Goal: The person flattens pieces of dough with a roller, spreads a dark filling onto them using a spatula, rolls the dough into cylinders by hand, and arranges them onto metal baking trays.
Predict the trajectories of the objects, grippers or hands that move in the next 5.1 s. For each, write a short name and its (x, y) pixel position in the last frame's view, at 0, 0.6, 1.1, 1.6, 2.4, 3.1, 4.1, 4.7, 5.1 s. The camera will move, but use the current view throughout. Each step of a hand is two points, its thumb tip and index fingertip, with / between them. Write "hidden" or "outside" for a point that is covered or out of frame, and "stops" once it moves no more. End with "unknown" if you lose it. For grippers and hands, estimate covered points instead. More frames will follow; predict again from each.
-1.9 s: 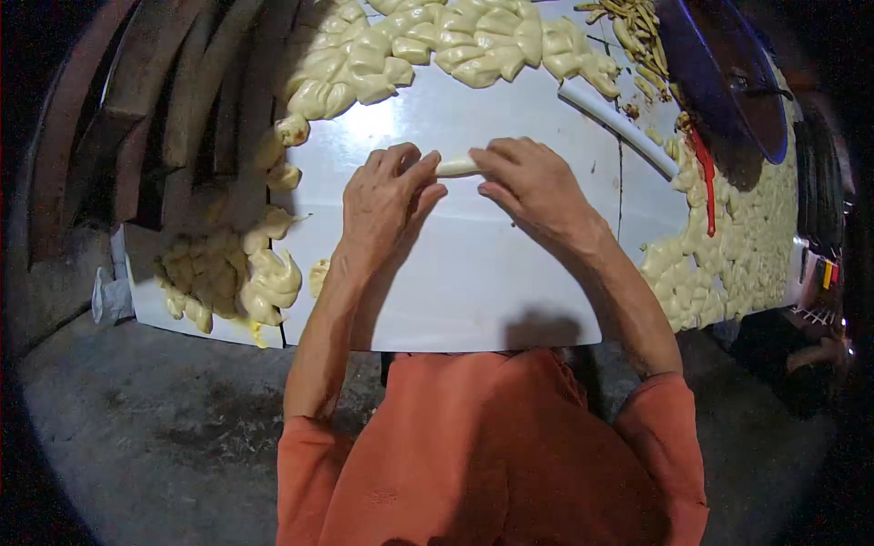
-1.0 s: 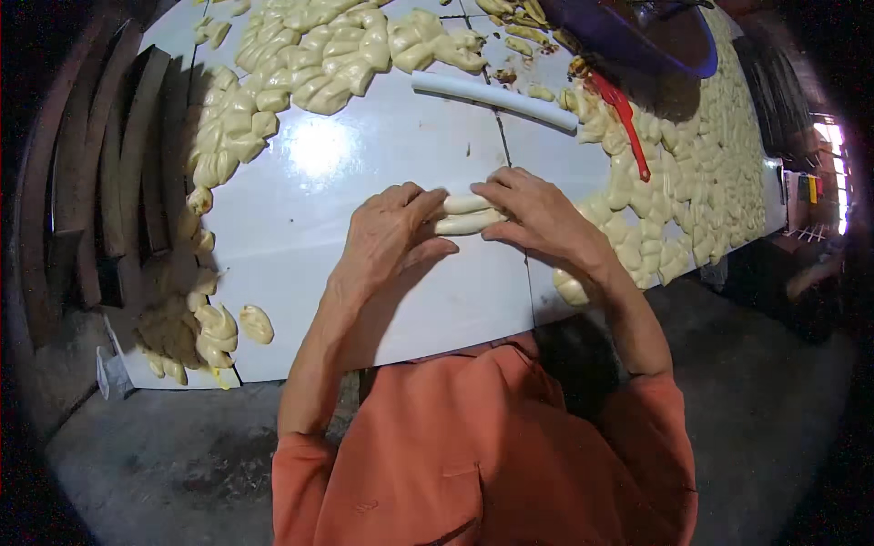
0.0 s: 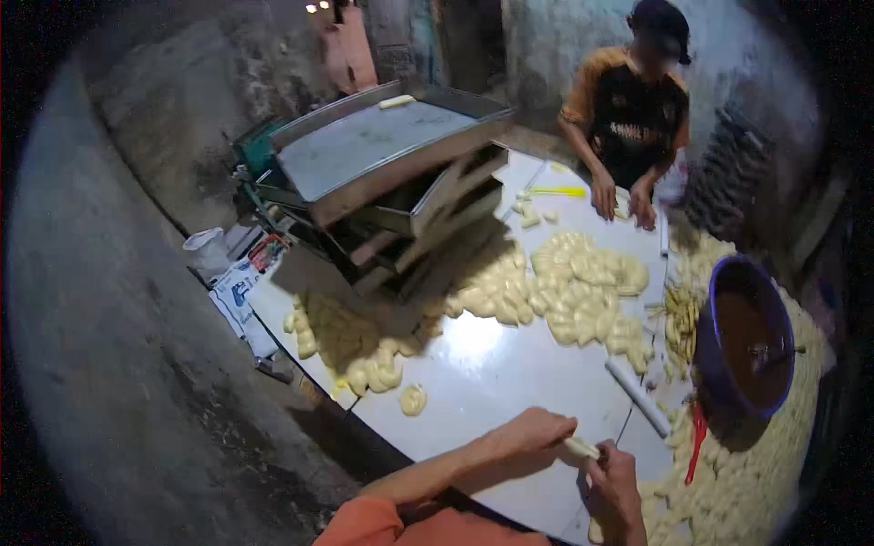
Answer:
rolled dough cylinder: (579, 446) (427, 235) (371, 174) (372, 179) hidden hidden hidden hidden hidden
left hand: (562, 443)/(565, 435) (387, 246)/(386, 231) (355, 180)/(349, 172) (354, 191)/(356, 187) (300, 165)/(303, 156) (286, 322)/(286, 307) (472, 422)/(482, 400) (563, 395)/(571, 378) (592, 378)/(600, 366)
right hand: (594, 463)/(600, 454) (469, 240)/(466, 225) (413, 153)/(419, 151) (399, 170)/(410, 169) (402, 336)/(397, 319) (433, 447)/(448, 424) (525, 440)/(551, 419) (642, 356)/(653, 349) (646, 366)/(652, 360)

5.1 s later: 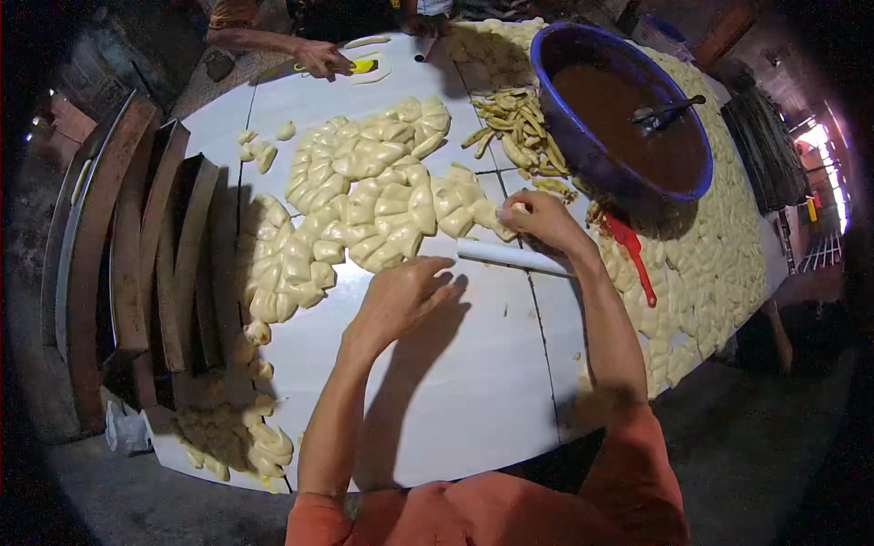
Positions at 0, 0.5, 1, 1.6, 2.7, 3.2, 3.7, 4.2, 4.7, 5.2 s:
white rolling pin: (516, 257) (516, 257) (516, 257) (516, 257) (516, 257) (516, 257) (516, 257) (525, 252) (409, 404) (392, 346)
piece of pale dough: (513, 213) (527, 206) (555, 244) (397, 411) (402, 403) stops
left hand: (449, 290)/(448, 265) (517, 230)/(515, 191) (503, 232)/(490, 205) (387, 427)/(374, 404) (424, 449)/(405, 415) (423, 449)/(404, 416) (434, 445)/(420, 407) (439, 455)/(416, 415) (408, 435)/(368, 404) (350, 314)/(322, 283)
right hand: (507, 217)/(510, 200) (513, 213)/(511, 202) (551, 254)/(547, 238) (398, 426)/(391, 381) (421, 418)/(417, 406) (467, 412)/(469, 411) (600, 466)/(603, 459) (546, 265)/(548, 238) (444, 406)/(431, 378) (388, 308)/(392, 263)

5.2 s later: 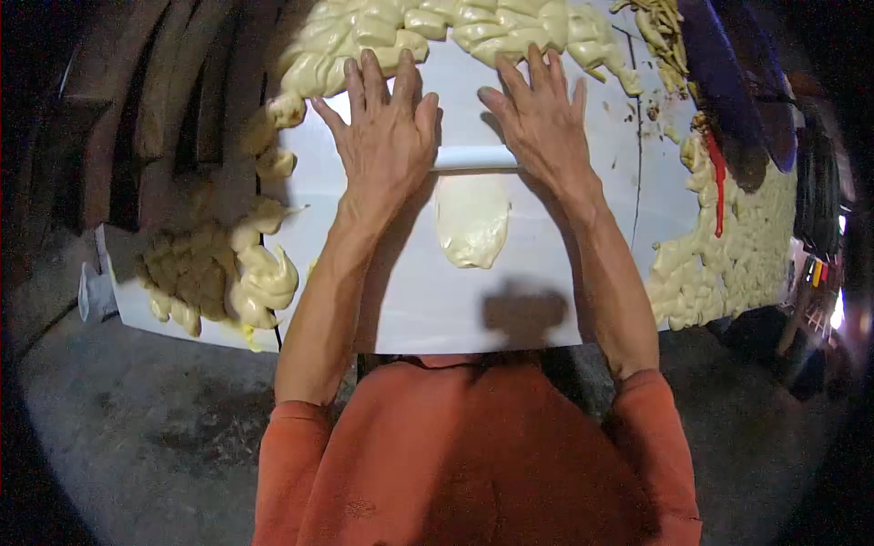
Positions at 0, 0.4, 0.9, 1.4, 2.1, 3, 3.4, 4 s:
white rolling pin: (474, 158) (484, 199) (478, 276) (472, 188) (557, 131) stops
left hand: (433, 104)/(404, 59) (467, 172)/(458, 102) (462, 298)/(445, 245) (434, 144)/(409, 92) (468, 209)/(455, 147) (455, 330)/(439, 266) (473, 317)/(483, 256) (660, 227)/(665, 193)
right hand: (485, 110)/(506, 63) (509, 221)/(511, 175) (503, 290)/(500, 253) (497, 152)/(511, 104) (488, 195)/(507, 132) (468, 315)/(479, 254) (665, 274)/(671, 261) (689, 217)/(692, 205)

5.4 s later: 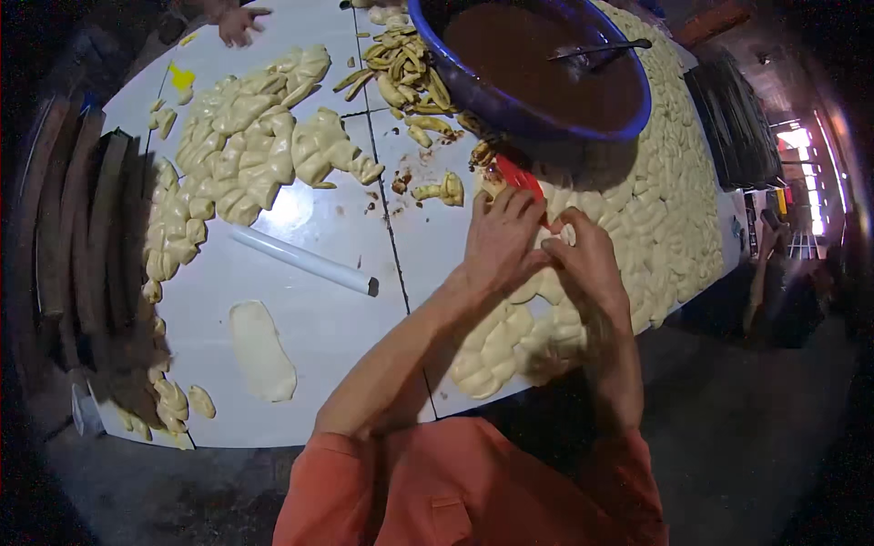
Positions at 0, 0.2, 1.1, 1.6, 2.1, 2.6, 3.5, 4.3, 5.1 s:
white rolling pin: (305, 259) (305, 259) (305, 259) (305, 259) (305, 259) (301, 243) (318, 279) (359, 349) (326, 241)
piece of pale dough: (564, 235) (565, 237) (352, 344) (352, 323) (359, 329) (341, 319) stops
left hand: (541, 252)/(543, 206) (542, 252)/(541, 229) (332, 317)/(323, 292) (381, 378)/(350, 329) (381, 369)/(346, 318) (386, 387)/(348, 343) (313, 244)/(279, 201) (358, 367)/(324, 327) (268, 243)/(242, 212)
right hand: (549, 240)/(559, 221) (555, 242)/(555, 224) (381, 347)/(353, 331) (362, 387)/(353, 323) (376, 368)/(370, 325) (355, 271)/(346, 239) (352, 286)/(342, 253) (406, 350)/(386, 317) (374, 254)/(362, 220)

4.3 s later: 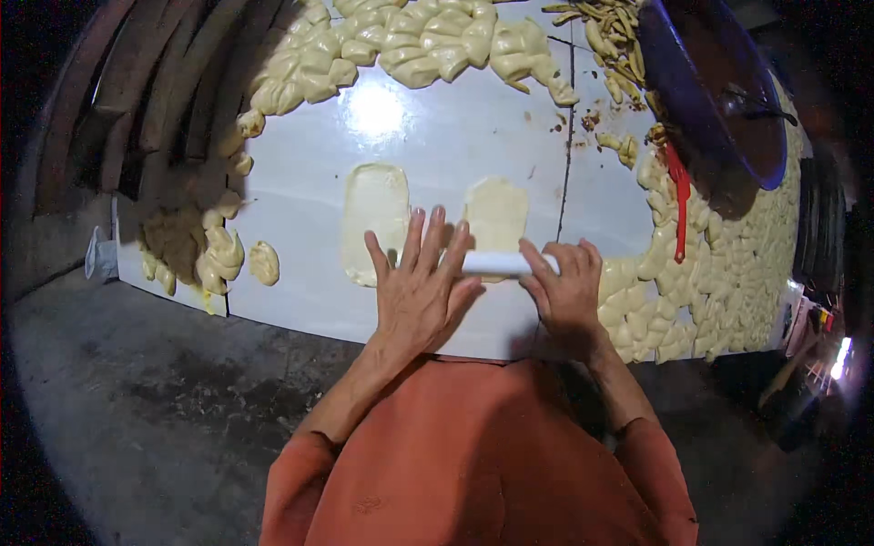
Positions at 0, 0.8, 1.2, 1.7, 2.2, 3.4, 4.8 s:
white rolling pin: (489, 262) (500, 141) (576, 162) stops
red spatula: (680, 191) (680, 191) (680, 191) (675, 185) (720, 184) (718, 116) (530, 245)
left hand: (474, 281)/(457, 226) (439, 115)/(430, 70) (501, 211)/(483, 151) (489, 308)/(483, 248) (478, 320)/(478, 276) (479, 319)/(469, 279) (484, 327)/(480, 285)
right hand: (520, 281)/(521, 241) (536, 175)/(537, 138) (491, 217)/(509, 160) (668, 207)/(684, 194) (723, 221)/(727, 204) (725, 118)/(717, 127) (563, 273)/(569, 260)

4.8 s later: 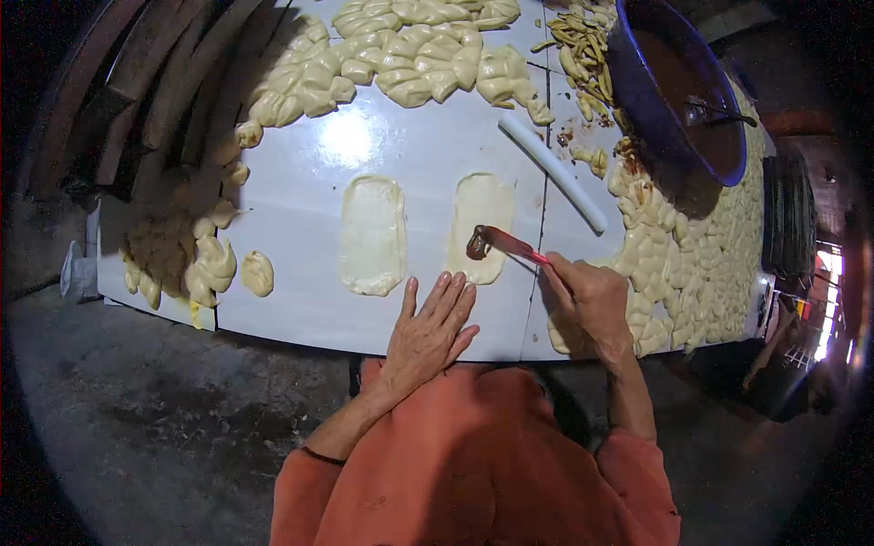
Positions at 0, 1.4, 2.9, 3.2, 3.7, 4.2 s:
red spatula: (519, 248) (667, 125) (419, 247) (432, 252) (425, 251) (636, 162)
left hand: (475, 332)/(471, 291) (458, 337)/(457, 297) (423, 330)/(402, 276) (422, 301)/(394, 242) (402, 316)/(385, 262) (390, 318)/(381, 273)
right hand: (550, 273)/(555, 261) (674, 132)/(671, 129) (442, 257)/(453, 249) (449, 263)/(460, 259) (449, 259)/(455, 248) (637, 187)/(636, 185)

